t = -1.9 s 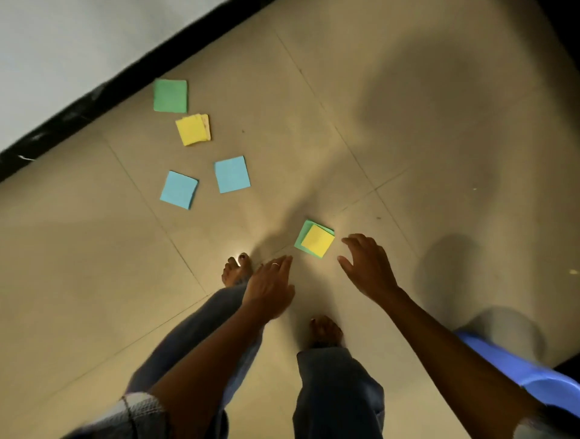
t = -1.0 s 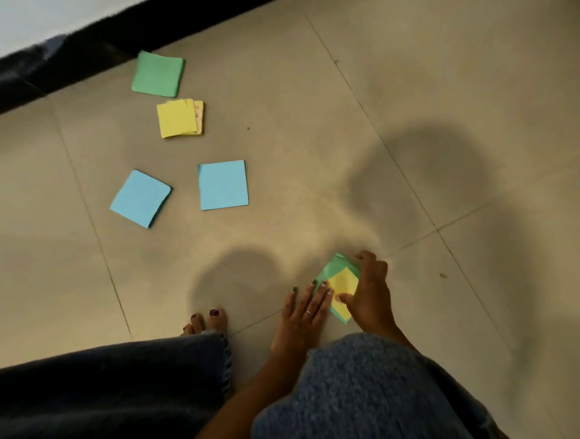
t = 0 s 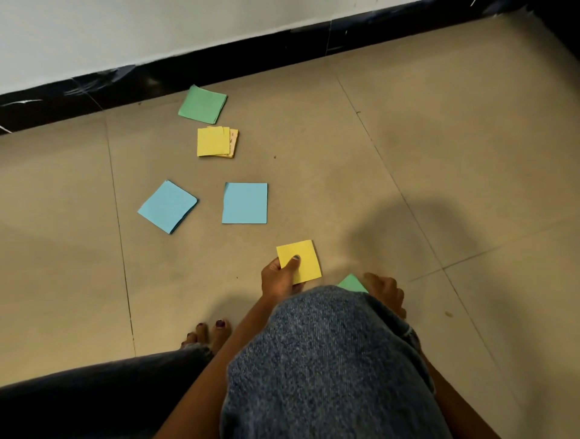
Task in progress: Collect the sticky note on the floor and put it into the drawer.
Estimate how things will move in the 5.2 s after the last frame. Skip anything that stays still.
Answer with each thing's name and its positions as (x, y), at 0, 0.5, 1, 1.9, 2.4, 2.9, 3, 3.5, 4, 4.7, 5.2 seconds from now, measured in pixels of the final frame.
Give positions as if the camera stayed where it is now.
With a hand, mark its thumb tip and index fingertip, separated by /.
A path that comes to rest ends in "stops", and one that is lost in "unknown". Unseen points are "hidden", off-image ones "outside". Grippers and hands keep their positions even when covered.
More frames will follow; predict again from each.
small yellow sticky note pad: (299, 262) (286, 256) (246, 249) (199, 263) hidden hidden hidden hidden hidden hidden hidden
green sticky note pad: (352, 285) (346, 267) (265, 271) (224, 279) (175, 224) (103, 12) (121, 46) (181, 169) (195, 186) (177, 191) (164, 196)
blue sticky note pad: (246, 203) (246, 203) (246, 203) (246, 188) (165, 188) outside outside (170, 151) (185, 167) (156, 158) (145, 197)
small yellow sticky note pad: (214, 141) (214, 141) (214, 141) (214, 141) (214, 141) (214, 141) (214, 141) (211, 142) (199, 123) (161, 173) (148, 185)
yellow pad with patterned backing: (234, 142) (234, 142) (234, 142) (234, 142) (234, 142) (234, 142) (234, 142) hidden hidden (195, 183) (180, 193)
green sticky note pad: (203, 105) (203, 105) (203, 105) (203, 105) (203, 105) (203, 105) (203, 105) (203, 105) (203, 105) (202, 103) (139, 160)
left hand: (299, 259)/(298, 259) (286, 252)/(285, 252) (253, 261)/(256, 260) (206, 272)/(211, 271) (161, 193)/(168, 192) outside outside (163, 148)/(168, 152) (176, 162)/(183, 168) (155, 169)/(164, 170) (120, 165)/(149, 170)
right hand: (350, 301)/(361, 279) (359, 263)/(359, 264) (294, 253)/(291, 237) (260, 206)/(257, 205) (193, 217)/(182, 204) (212, 155)/(208, 152) (217, 144)/(215, 140) (213, 157)/(214, 126) (195, 142)/(211, 109) (208, 124)/(211, 102) (163, 158)/(153, 157)

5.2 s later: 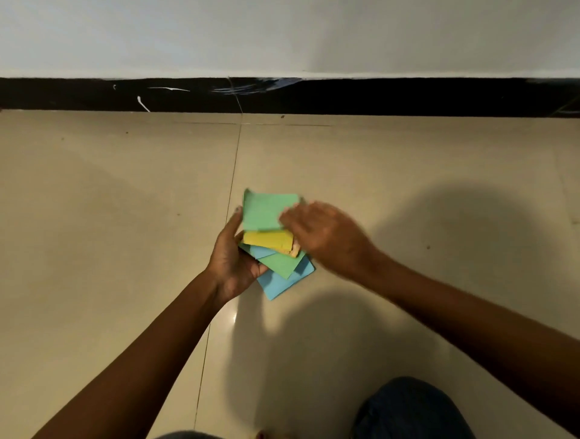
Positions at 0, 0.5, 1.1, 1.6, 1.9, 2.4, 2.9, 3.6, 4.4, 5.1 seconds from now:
green sticky note pad: (283, 263) (244, 267) (219, 271) (267, 190) (403, 58) hidden hidden hidden hidden hidden
blue sticky note pad: (261, 253) (230, 213) (194, 205) hidden hidden hidden hidden hidden hidden hidden
yellow pad with patterned backing: (295, 249) (246, 226) (224, 221) hidden hidden hidden hidden hidden hidden hidden
green sticky note pad: (271, 211) (218, 245) (187, 246) (220, 126) outside hidden hidden hidden hidden hidden
blue sticky note pad: (283, 281) (283, 281) (292, 279) (353, 13) hidden hidden hidden hidden hidden hidden
left hand: (249, 210)/(275, 220) (218, 241)/(218, 238) (184, 241)/(187, 234) (208, 122)/(205, 118) outside unknown
right hand: (302, 221)/(288, 212) (277, 259)/(299, 220) (300, 267)/(304, 263) outside unknown

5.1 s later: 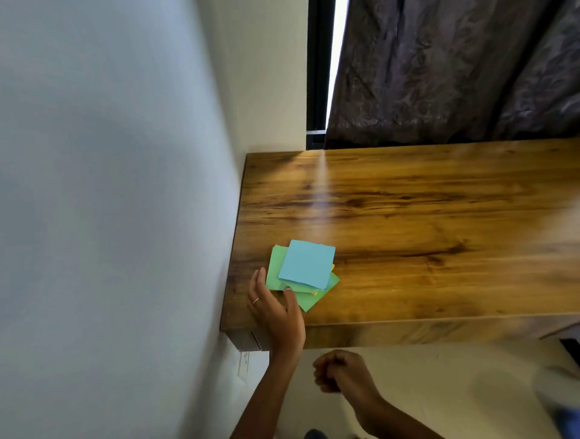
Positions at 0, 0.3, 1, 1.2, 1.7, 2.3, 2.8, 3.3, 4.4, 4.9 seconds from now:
green sticky note pad: (283, 273) (283, 273) (283, 273) (283, 273) (283, 273) (283, 273) (283, 273) (283, 273) (291, 273) (260, 303)
blue sticky note pad: (307, 264) (307, 264) (307, 264) (307, 264) (307, 264) (307, 264) (307, 264) (307, 266) (252, 323) (261, 336)
wooden desk drawer: (390, 333) (388, 336) (423, 353) (435, 378) (436, 410) (447, 436) (428, 393) stops
left hand: (285, 287)/(264, 269) (303, 296)/(277, 273) (327, 325)/(297, 297) (360, 376)/(331, 325) (387, 408)/(360, 351) (381, 385)/(354, 334) (327, 328)/(301, 291) (319, 320)/(294, 286) (252, 319)/(250, 320) (237, 307)/(260, 293)
right hand: (331, 371)/(317, 367) (335, 363)/(333, 349) (346, 411)/(340, 403) outside outside/(398, 423) outside (356, 333)/(350, 326) (325, 285)/(316, 264) (292, 299)/(296, 268) (266, 324)/(263, 304)

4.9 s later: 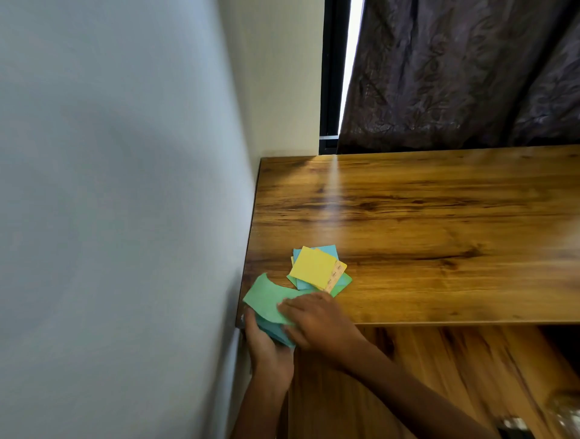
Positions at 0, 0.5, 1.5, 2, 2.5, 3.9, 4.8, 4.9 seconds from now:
green sticky note pad: (339, 284) (339, 284) (339, 284) (339, 284) (339, 284) (312, 287) (308, 304) (311, 317)
blue sticky note pad: (324, 254) (324, 254) (324, 254) (324, 254) (324, 254) (281, 311) (287, 342) (326, 293)
small yellow sticky note pad: (314, 267) (314, 267) (341, 252) (370, 240) stops
yellow pad with patterned backing: (334, 276) (334, 276) (334, 276) (319, 269) (358, 245) (378, 256) stops
green sticky note pad: (275, 300) (276, 306) (280, 309) (281, 310) (280, 309) (258, 316) (264, 311) (273, 307)
blue sticky note pad: (275, 331) (283, 340) (294, 339) (295, 339) (295, 339) (294, 347) (300, 350) (304, 355)
left hand: (253, 302)/(274, 290) (265, 303)/(273, 299) (274, 310)/(276, 310) (275, 309)/(273, 307) (274, 309)/(273, 307) (279, 310)/(274, 303) (278, 297)/(291, 289) (303, 300)/(298, 295)
right hand: (281, 319)/(277, 301) (289, 309)/(286, 301) (354, 255)/(354, 250) (320, 275)/(334, 247) (349, 259)/(377, 231) (314, 284)/(311, 270) (323, 294)/(329, 289) (323, 309)/(332, 293)

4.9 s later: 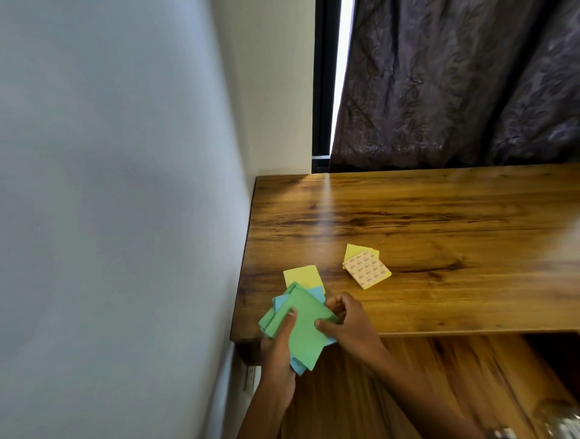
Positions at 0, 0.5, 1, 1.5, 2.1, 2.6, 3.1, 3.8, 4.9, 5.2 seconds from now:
small yellow sticky note pad: (304, 278) (304, 278) (304, 278) (304, 278) (304, 278) (304, 278) (304, 278) (304, 278) (289, 272) (294, 296)
green sticky note pad: (304, 328) (333, 289) (336, 290) (335, 293) (343, 328) (349, 437) outside (309, 438) outside outside
blue sticky note pad: (313, 296) (329, 283) (337, 274) (332, 282) hidden hidden hidden hidden hidden hidden
green sticky note pad: (267, 320) (305, 284) (335, 276) (335, 283) hidden hidden hidden hidden hidden hidden
blue sticky note pad: (297, 367) (316, 279) (333, 271) (332, 280) hidden hidden hidden hidden hidden hidden
left hand: (296, 311)/(291, 308) (336, 288)/(307, 264) (324, 282)/(314, 269) (319, 296)/(308, 279) (327, 339)/(317, 319) outside/(327, 415) outside/(327, 407) outside/(330, 410) (296, 355)/(297, 336) (293, 330)/(290, 318)
right hand: (315, 320)/(324, 305) (344, 290)/(349, 271) (352, 284)/(356, 268) (353, 297)/(354, 282) (371, 334)/(371, 315) outside/(373, 422) outside/(360, 431) (343, 423)/(335, 413) (297, 275)/(293, 255) (298, 296)/(295, 296)

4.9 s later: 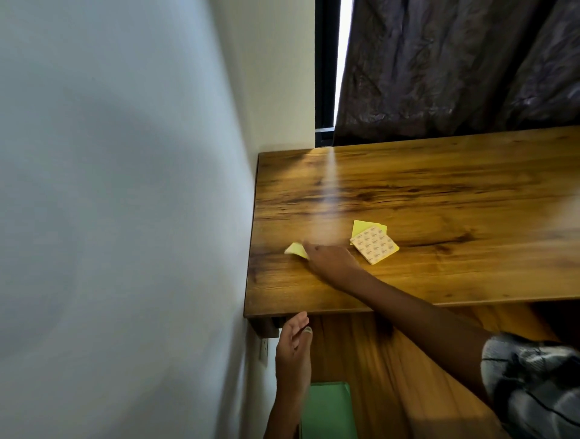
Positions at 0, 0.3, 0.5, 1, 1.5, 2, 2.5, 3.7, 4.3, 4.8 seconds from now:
small yellow sticky note pad: (297, 251) (304, 275) (303, 296) (308, 302) (306, 319) (290, 301) (293, 303) (358, 274) (364, 360) (324, 419)
small yellow sticky note pad: (367, 228) (367, 228) (367, 228) (367, 228) (367, 228) (364, 237) (354, 238) (363, 279) (370, 364) (328, 423)
yellow pad with patterned backing: (374, 244) (374, 244) (374, 244) (369, 241) (310, 293) (314, 309) (316, 311) (361, 270) (365, 361) (326, 421)
left hand: (308, 330)/(308, 312) (304, 307)/(301, 295) (301, 296)/(300, 289) (307, 301)/(303, 295) (289, 287)/(310, 286) (304, 303)/(305, 299) (306, 305)/(309, 299) (361, 283)/(355, 267) (353, 353)/(354, 343) (302, 398)/(309, 368)
right hand: (306, 254)/(300, 234) (308, 275)/(305, 274) (310, 295)/(307, 301) (356, 252)/(385, 223) (293, 309)/(309, 260) (354, 249)/(366, 229) (365, 237)/(363, 226) (374, 280)/(371, 267) (375, 348)/(361, 331) (333, 405)/(326, 388)

